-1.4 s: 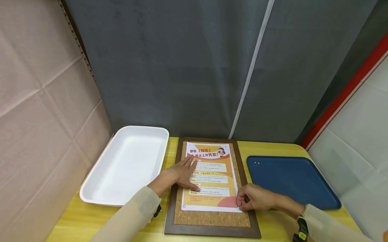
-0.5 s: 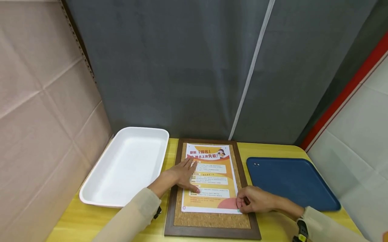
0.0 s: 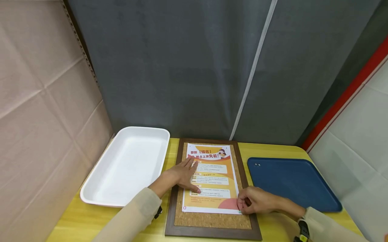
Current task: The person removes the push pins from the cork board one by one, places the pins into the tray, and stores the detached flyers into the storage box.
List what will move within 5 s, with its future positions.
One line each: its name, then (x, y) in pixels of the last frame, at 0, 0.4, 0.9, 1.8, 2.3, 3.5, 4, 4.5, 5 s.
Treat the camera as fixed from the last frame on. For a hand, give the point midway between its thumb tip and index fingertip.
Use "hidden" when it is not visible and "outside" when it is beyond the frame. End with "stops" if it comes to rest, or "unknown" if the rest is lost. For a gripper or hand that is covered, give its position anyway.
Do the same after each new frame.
light green push pin: (239, 211) (240, 210) (240, 203) (245, 184) (251, 177) (260, 168) stops
right hand: (242, 214) (242, 213) (243, 206) (247, 187) (253, 179) (263, 170) stops

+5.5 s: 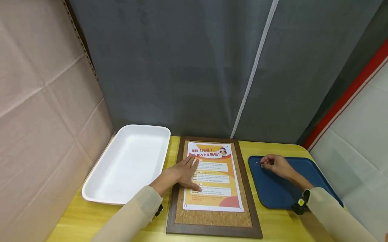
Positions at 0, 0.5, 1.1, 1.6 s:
right hand: (262, 166) (253, 168) (239, 175) (228, 182)

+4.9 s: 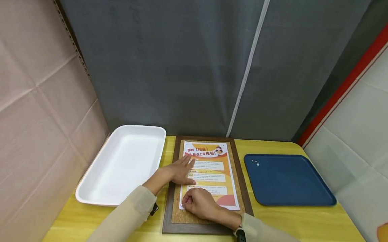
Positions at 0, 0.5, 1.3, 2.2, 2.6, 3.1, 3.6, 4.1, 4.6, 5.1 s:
pale pink push pin: (182, 205) (183, 205) (183, 206) (182, 209) (183, 208) (188, 208) (196, 203) (205, 197) (213, 192) (220, 185)
right hand: (183, 208) (183, 208) (183, 209) (183, 211) (184, 211) (187, 211) (195, 206) (206, 198) (214, 194) (221, 186)

